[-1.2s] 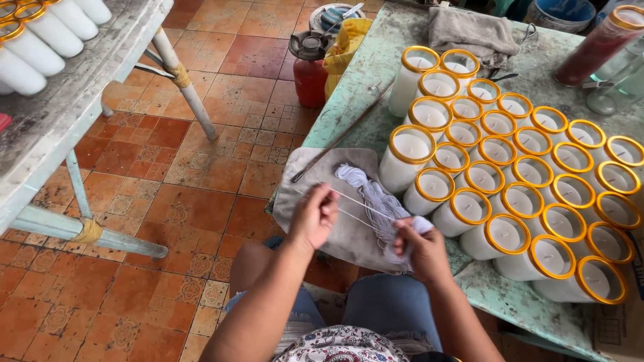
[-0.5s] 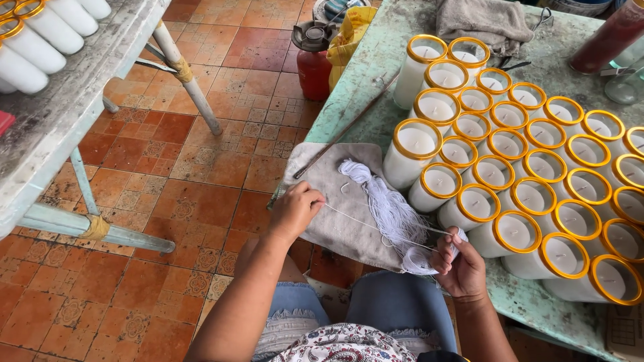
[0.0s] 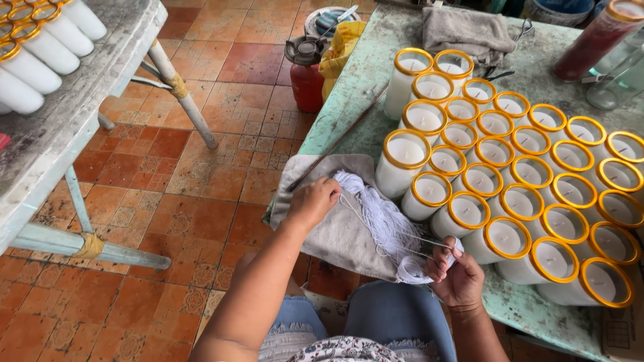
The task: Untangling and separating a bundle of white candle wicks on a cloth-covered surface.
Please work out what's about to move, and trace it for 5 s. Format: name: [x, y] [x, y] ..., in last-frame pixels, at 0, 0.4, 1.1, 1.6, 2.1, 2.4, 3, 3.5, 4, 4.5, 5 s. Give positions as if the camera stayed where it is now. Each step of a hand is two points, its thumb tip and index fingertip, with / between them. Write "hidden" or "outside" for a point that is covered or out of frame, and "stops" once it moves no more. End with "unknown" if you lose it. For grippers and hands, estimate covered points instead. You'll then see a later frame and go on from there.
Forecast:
small bunch of white wicks: [423, 267] [422, 266] [423, 265] [396, 240] [402, 231] [367, 273] [385, 246] [385, 246] [373, 256] [388, 245] [416, 246]
single white wick strand: [377, 225] [379, 224] [354, 208] [361, 222] [363, 230] [349, 243] [368, 235] [365, 233] hidden hidden hidden
left hand: [337, 195]/[337, 194] [338, 191]/[342, 189] [299, 188]/[297, 188] [354, 219]/[363, 212] [365, 231]/[365, 230] [372, 245]/[371, 239] [362, 235]/[361, 235] [365, 232]/[365, 230] [360, 236]/[361, 230] [367, 249]/[371, 241] [388, 271]/[397, 258]
right hand: [455, 252]/[450, 254] [453, 251]/[449, 254] [436, 248]/[436, 248] [364, 239]/[363, 237] [373, 230]/[371, 230] [364, 239]/[358, 242] [373, 229]/[373, 228] [385, 228]/[380, 238] [370, 265]/[371, 266] [369, 244]/[376, 200] [415, 227]/[412, 197]

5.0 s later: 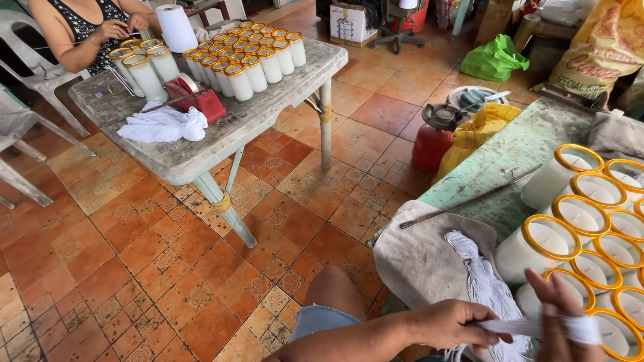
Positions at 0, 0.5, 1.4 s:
small bunch of white wicks: [538, 329] [521, 308] [498, 281]
left hand: [492, 341]/[505, 334] [458, 245]/[463, 242] [442, 233]/[449, 228]

